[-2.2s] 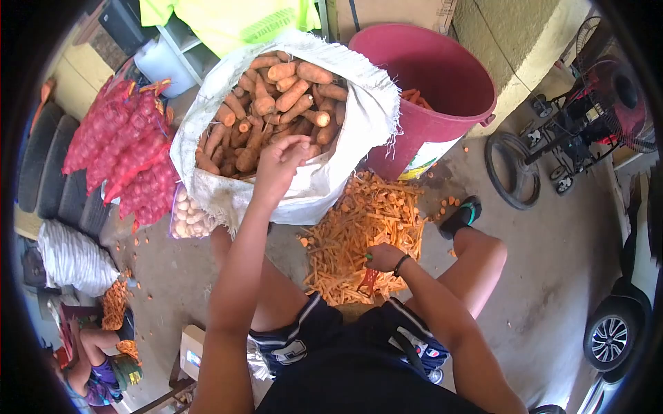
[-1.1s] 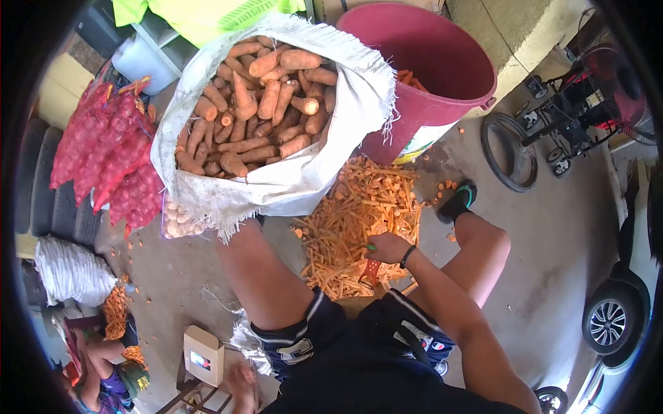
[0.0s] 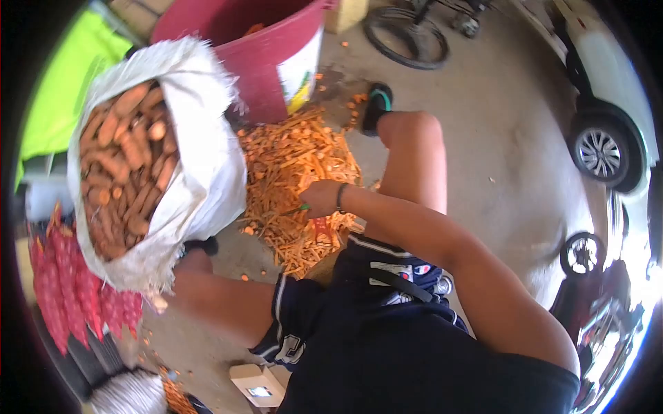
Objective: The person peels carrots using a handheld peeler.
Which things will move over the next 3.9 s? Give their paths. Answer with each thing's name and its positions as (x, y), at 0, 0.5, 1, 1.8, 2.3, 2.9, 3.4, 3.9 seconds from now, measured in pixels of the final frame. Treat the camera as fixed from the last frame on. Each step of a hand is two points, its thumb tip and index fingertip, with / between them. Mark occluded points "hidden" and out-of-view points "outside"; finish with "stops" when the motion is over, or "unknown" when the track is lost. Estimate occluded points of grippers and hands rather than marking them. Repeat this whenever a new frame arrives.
red plastic peeler: (320, 225) (306, 229) (493, 287) (489, 318) (470, 292) (416, 227) (285, 231) (272, 207)
green-handled knife: (301, 208) (304, 199) (501, 299) (488, 328) (468, 287) (398, 178) (282, 200) (279, 177)
long carrot: (108, 127) (108, 127) (108, 127) (108, 127) (108, 127) (108, 127) (107, 123) (209, 222)
left hand: (182, 271)/(187, 273) (182, 268)/(186, 270) (186, 275)/(189, 276) (192, 276)/(192, 275) (196, 297)/(196, 295) (190, 332)/(189, 319) (105, 126)/(97, 126) (191, 215)/(201, 200)
right hand: (311, 220)/(312, 207) (298, 215)/(305, 203) (476, 271)/(473, 282) (469, 296)/(467, 312) (464, 308)/(455, 308) (373, 180)/(380, 193) (272, 218)/(278, 211) (273, 182)/(267, 174)

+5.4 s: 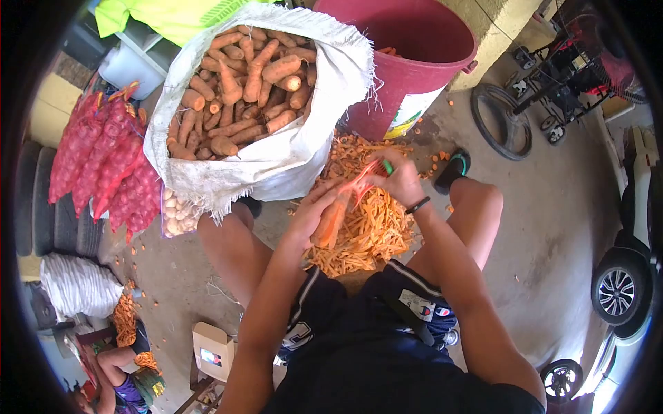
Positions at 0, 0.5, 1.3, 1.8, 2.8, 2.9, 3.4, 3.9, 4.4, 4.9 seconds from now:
red plastic peeler: (359, 182) (364, 172) (363, 171) (368, 170) (345, 214) (362, 182) (368, 166) (372, 167) (361, 181) (342, 218)
green-handled knife: (387, 167) (394, 160) (394, 160) (400, 159) (370, 196) (389, 168) (403, 154) (404, 157) (392, 170) (367, 203)
long carrot: (331, 219) (331, 216) (330, 216) (328, 212) (329, 209) (331, 219) (333, 218) (330, 216) (327, 212) (324, 208)
left hand: (334, 191)/(341, 182) (330, 192)/(338, 182) (329, 189)/(341, 186) (327, 187)/(338, 182) (327, 183)/(339, 182) (334, 191)/(343, 188) (335, 191)/(344, 190) (333, 191)/(343, 187) (326, 186)/(339, 188) (318, 180)/(332, 182)
right hand: (365, 178)/(373, 159) (368, 171)/(379, 151) (370, 168)/(381, 151) (374, 166)/(386, 149) (347, 210)/(353, 187) (363, 180)/(375, 160) (372, 168)/(385, 148) (376, 170)/(388, 150) (363, 182)/(373, 162) (348, 210)/(354, 185)

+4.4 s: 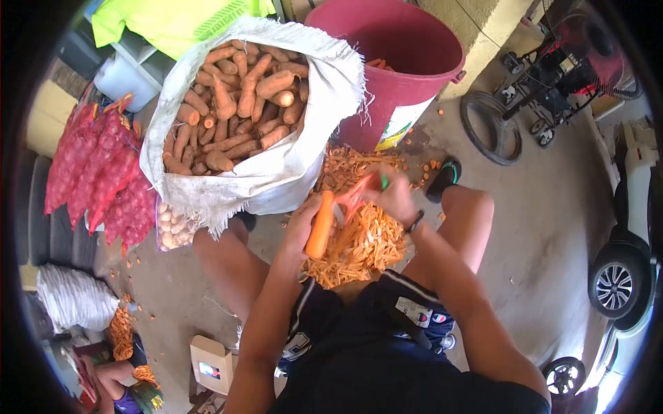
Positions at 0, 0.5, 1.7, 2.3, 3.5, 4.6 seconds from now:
red plastic peeler: (354, 194) (336, 231) (353, 216) (339, 225) (365, 242) (333, 230)
green-handled knife: (384, 182) (361, 216) (365, 193) (343, 205) (363, 220) (340, 208)
slim medium carrot: (247, 98) (247, 98) (247, 98) (247, 98) (246, 91) (320, 209)
left hand: (320, 200)/(333, 201) (313, 194)/(326, 195) (325, 213)/(333, 200) (333, 201)/(336, 206) (250, 97)/(238, 90) (331, 210)/(323, 202)
right hand: (356, 195)/(366, 175) (342, 223)/(348, 198) (362, 197)/(364, 190) (342, 209)/(345, 195) (362, 227)/(366, 221) (336, 212)/(336, 202)

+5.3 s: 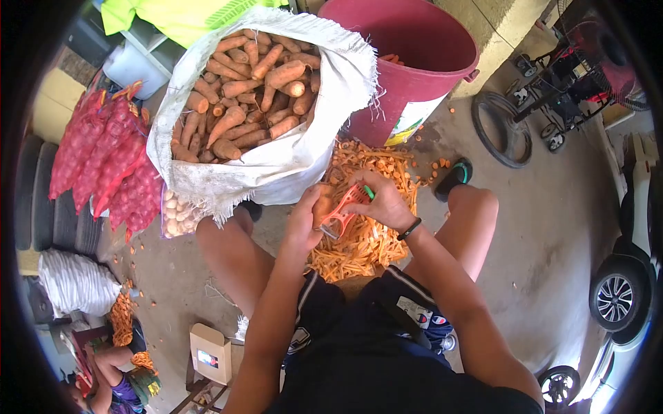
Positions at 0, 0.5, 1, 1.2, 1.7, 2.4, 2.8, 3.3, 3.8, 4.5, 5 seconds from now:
red plastic peeler: (343, 210) (345, 202) (349, 196) (354, 193) (348, 205) (344, 210) (351, 198) (360, 188) (347, 207) (353, 203) (366, 180)
green-handled knife: (369, 191) (373, 189) (375, 183) (381, 182) (373, 190) (369, 192) (376, 183) (388, 175) (374, 191) (377, 187) (395, 166)
slim medium carrot: (322, 208) (324, 212) (328, 218) (326, 214) (329, 216) (329, 215) (331, 218) (327, 215) (329, 217) (332, 218) (334, 220)
left hand: (315, 188)/(325, 187) (322, 193)/(331, 191) (324, 194)/(335, 195) (321, 193)/(333, 194) (324, 193)/(335, 196) (323, 193)/(333, 193) (326, 197)/(334, 196) (322, 195)/(331, 198) (327, 193)/(334, 195) (327, 194)/(337, 197) (330, 197)/(339, 199)
right hand: (346, 210)/(354, 183) (350, 202)/(358, 178) (353, 197)/(361, 173) (357, 193)/(366, 170) (353, 199)/(360, 177) (349, 208)/(355, 185) (355, 196)/(364, 173) (363, 187)/(377, 165) (351, 206)/(360, 181) (355, 202)/(365, 176) (370, 177)/(382, 158)

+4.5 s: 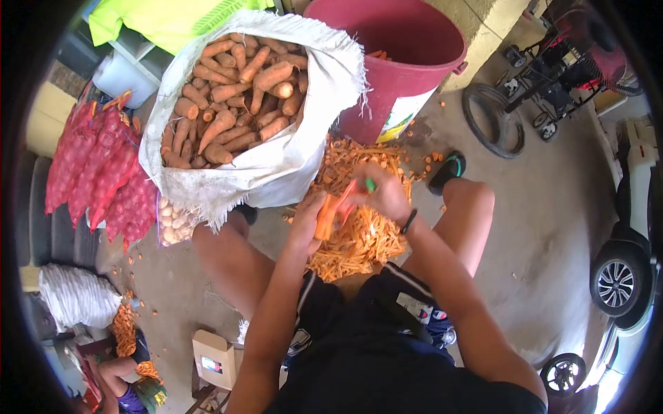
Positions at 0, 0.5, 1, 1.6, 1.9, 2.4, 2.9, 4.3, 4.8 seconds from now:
red plastic peeler: (346, 201) (359, 177) (350, 188) (362, 179) (358, 199) (343, 222) (365, 233) (355, 229) (360, 229)
green-handled knife: (370, 184) (386, 162) (374, 175) (387, 162) (375, 180) (353, 198) hidden (353, 211) (359, 208)
slim medium carrot: (326, 217) (328, 219) (329, 219) (330, 224) (329, 198) (331, 195) (330, 199) hidden hidden
short thick carrot: (272, 76) (272, 76) (272, 76) (272, 76) (272, 76) (272, 76) (272, 76) (272, 81) (318, 197)
left hand: (320, 193)/(330, 196) (323, 196)/(333, 198) (327, 196)/(337, 199) (337, 203)/(342, 202) (307, 199)/(318, 182) (340, 196)/(338, 192) (339, 201)/(336, 200) (265, 70)/(268, 64) (321, 184)/(322, 180)
right hand: (348, 200)/(357, 174) (362, 174)/(373, 155) (356, 184)/(367, 161) (367, 172)/(382, 154) (367, 185)/(370, 175) (350, 202)/(352, 194) (363, 216)/(369, 211) (360, 216)/(355, 213) (362, 212)/(361, 208)

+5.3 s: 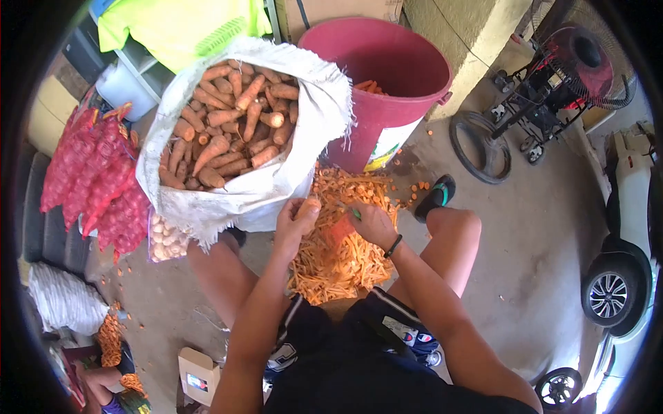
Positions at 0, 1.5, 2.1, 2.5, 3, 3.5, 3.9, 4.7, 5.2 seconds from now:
red plastic peeler: (341, 229) (347, 241) (350, 210) (331, 219) (346, 196) (344, 200) (356, 188) (372, 184) (344, 209)
green-handled knife: (353, 212) (350, 222) (378, 192) (356, 201) (374, 182) (371, 187) (383, 176) (399, 175) (369, 193)
short thick carrot: (308, 212) (314, 215) (313, 218) (320, 225) (321, 228) (315, 226) (315, 227) (305, 216) (314, 215)
left hand: (315, 208)/(309, 204) (320, 213)/(315, 200) (306, 199)/(314, 198) (315, 203)/(325, 207) (315, 208)/(326, 213) (310, 205)/(323, 210) (310, 206)/(322, 212) (301, 199)/(308, 204) (304, 197)/(314, 201)
right hand: (350, 213)/(351, 209) (353, 227)/(355, 223) (355, 209)/(365, 189) (339, 215)/(345, 194) (353, 192)/(362, 175) (348, 199)/(358, 179) (356, 188)/(370, 172) (378, 179)/(387, 170) (347, 206)/(357, 185)

